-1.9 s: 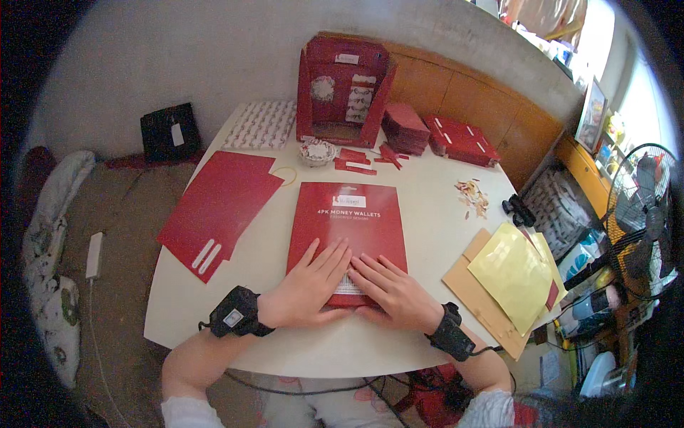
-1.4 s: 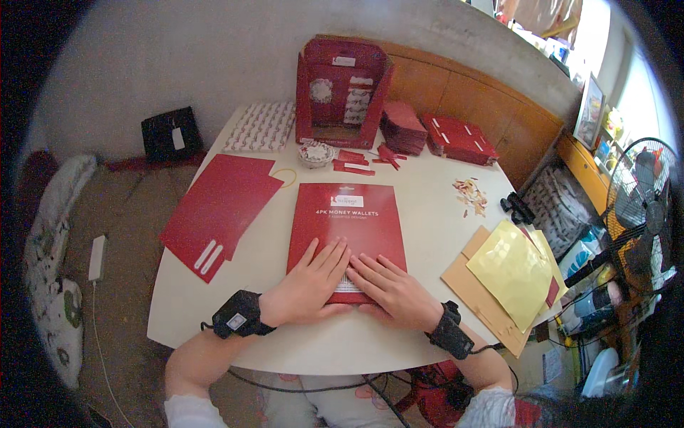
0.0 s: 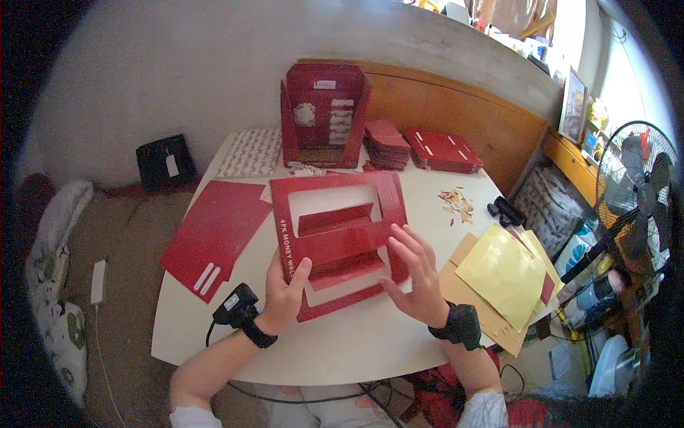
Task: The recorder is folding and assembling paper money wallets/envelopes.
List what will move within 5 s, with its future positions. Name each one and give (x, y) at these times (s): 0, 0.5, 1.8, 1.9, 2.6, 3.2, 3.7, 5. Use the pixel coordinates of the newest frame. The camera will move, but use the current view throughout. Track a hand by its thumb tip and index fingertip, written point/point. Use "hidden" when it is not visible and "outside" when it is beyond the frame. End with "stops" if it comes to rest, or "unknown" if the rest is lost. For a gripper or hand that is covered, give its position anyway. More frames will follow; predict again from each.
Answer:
red money wallet box with windows: (340, 242) (366, 278) (364, 297) (363, 297) (364, 300) (362, 306) (368, 316) (350, 290)
left hand: (308, 260)/(305, 243) (325, 274)/(329, 257) (326, 282)/(322, 271) (325, 282)/(321, 271) (327, 290)/(311, 255) (310, 259)/(307, 251) (319, 267)/(317, 265) (334, 295)/(340, 283)
right hand: (385, 275)/(397, 237) (370, 296)/(366, 256) (349, 325)/(342, 280) (348, 325)/(341, 280) (343, 325)/(337, 281) (352, 315)/(333, 295) (374, 263)/(375, 259) (377, 296)/(380, 289)

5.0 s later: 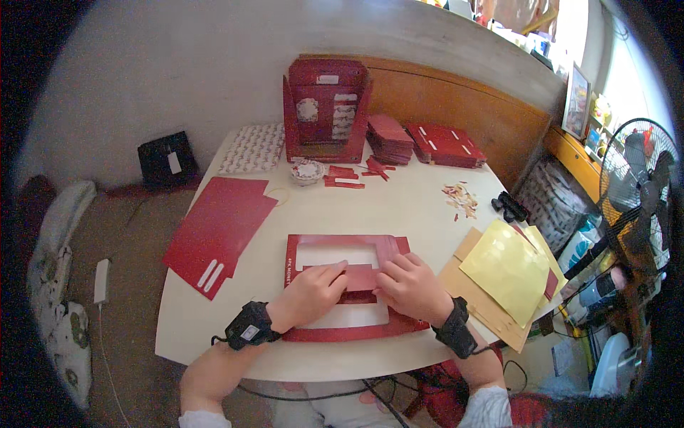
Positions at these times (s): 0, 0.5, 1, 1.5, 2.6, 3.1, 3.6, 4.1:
left hand: (339, 290)/(345, 278) (342, 296)/(344, 288) (343, 300)/(346, 293) (345, 302)/(348, 294) (337, 298)/(334, 293) (335, 298)/(331, 295) (321, 301)/(319, 298) (326, 273)/(323, 267)
right hand: (382, 291)/(386, 284) (380, 290)/(383, 288) (376, 296)/(379, 294) (370, 300)/(374, 297) (365, 298)/(369, 296) (376, 292)/(379, 291) (392, 291)/(396, 290) (390, 270)/(396, 267)

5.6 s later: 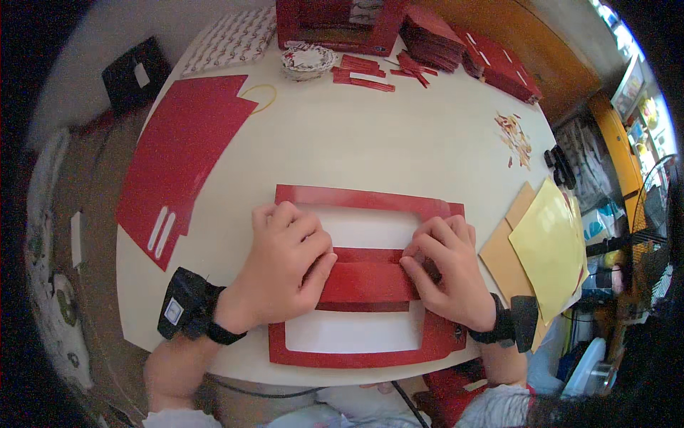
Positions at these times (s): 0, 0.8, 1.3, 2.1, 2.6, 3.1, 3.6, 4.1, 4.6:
red money wallet box with windows: (369, 280) (377, 287) (372, 288) (382, 293) (387, 292) (381, 277) (378, 280) (378, 278) (376, 270)
left hand: (327, 257)/(320, 255) (340, 264)/(332, 262) (341, 269)/(334, 265) (336, 268)/(330, 262) (331, 267)/(325, 262) (332, 258)/(331, 245) (329, 286)/(362, 258) (347, 285)/(358, 250) (335, 264)/(332, 203)
right hand: (411, 263)/(419, 257) (409, 266)/(418, 260) (410, 270)/(418, 264) (400, 270)/(408, 266) (379, 272)/(392, 269) (413, 267)/(416, 252) (390, 286)/(373, 246) (386, 275)/(372, 240) (379, 250)/(388, 195)

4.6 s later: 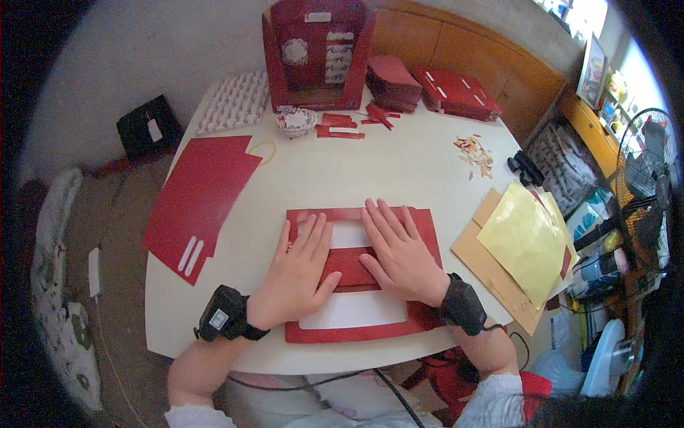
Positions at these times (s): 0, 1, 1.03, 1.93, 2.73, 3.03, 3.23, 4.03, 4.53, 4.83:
red money wallet box with windows: (364, 273) (358, 272) (357, 269) (351, 251) (342, 236) stops
glossy yellow sticker sheet: (523, 241) (523, 241) (523, 241) (523, 241) (511, 239) (504, 241) (505, 242) (506, 235) (496, 240) (479, 250)
left hand: (332, 274)/(325, 225) (331, 273)/(330, 226) (330, 270)/(327, 224) (324, 257)/(306, 212) (321, 244)/(311, 204) (365, 260)/(369, 226) (424, 260)/(431, 235) (469, 189)/(457, 185) (465, 208)/(466, 210) (449, 215)/(454, 212)
right hand: (366, 259)/(366, 214) (360, 291)/(359, 231) (359, 299)/(356, 237) (369, 280)/(365, 232) (480, 250)/(501, 218) (495, 230)/(504, 209) (510, 200)/(523, 177) (506, 179)/(506, 172) (491, 155)/(489, 153) (474, 152)/(476, 151)

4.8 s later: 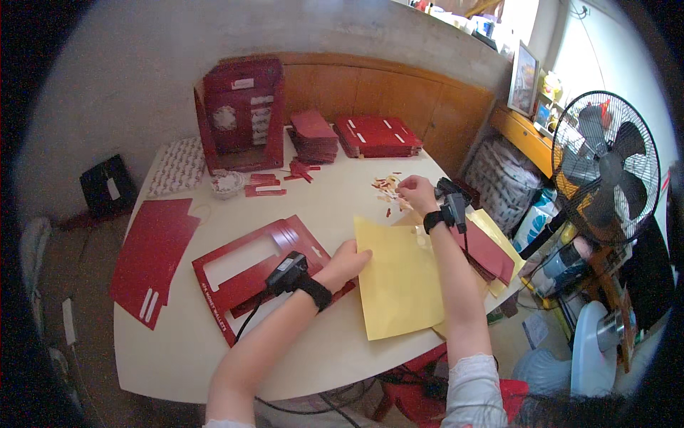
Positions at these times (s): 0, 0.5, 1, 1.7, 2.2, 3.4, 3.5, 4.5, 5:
glossy yellow sticker sheet: (404, 278) (406, 279) (398, 264) (393, 265) (392, 270) (382, 278) (381, 279) (383, 274) (387, 271)
left hand: (372, 252)/(379, 248) (373, 253)/(382, 251) (357, 241)/(363, 236) (355, 245)/(362, 239) (356, 247)/(364, 240) (344, 230)/(352, 229) (344, 230)/(352, 230) (347, 233)/(354, 235) (342, 235)/(352, 239)
right hand: (398, 188)/(400, 186) (404, 191)/(403, 187) (405, 214)/(405, 213) (408, 186)/(404, 183) (396, 189)/(399, 184) (375, 233)/(374, 216) (376, 231)/(375, 214) (360, 257)/(357, 244) (360, 251)/(364, 246)

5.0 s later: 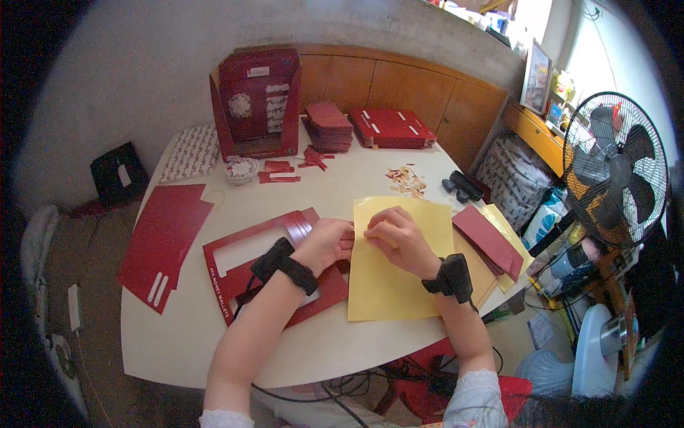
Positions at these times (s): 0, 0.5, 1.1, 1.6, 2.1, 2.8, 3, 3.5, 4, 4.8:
red money wallet box with windows: (282, 267) (282, 267) (282, 267) (282, 267) (282, 267) (282, 267) (282, 267) (281, 270) (275, 246) (296, 216)
glossy yellow sticker sheet: (400, 259) (400, 258) (401, 257) (399, 256) (399, 258) (413, 276) stops
left hand: (355, 224)/(364, 228) (357, 221)/(364, 225) (359, 228)/(365, 226) (357, 226)/(360, 223) (358, 226)/(356, 218) (348, 219)/(347, 205) (304, 243)/(311, 237) (215, 288)/(228, 279) (247, 298)/(245, 276) (281, 253)/(285, 243)
right hand: (373, 239)/(377, 235) (376, 238)/(380, 235) (375, 237)/(376, 236) (377, 239)/(376, 237) (389, 227)/(392, 224) (399, 208)/(405, 200) (400, 206)/(407, 201) (321, 282)/(326, 271) (289, 283)/(281, 243) (321, 271)/(333, 266)

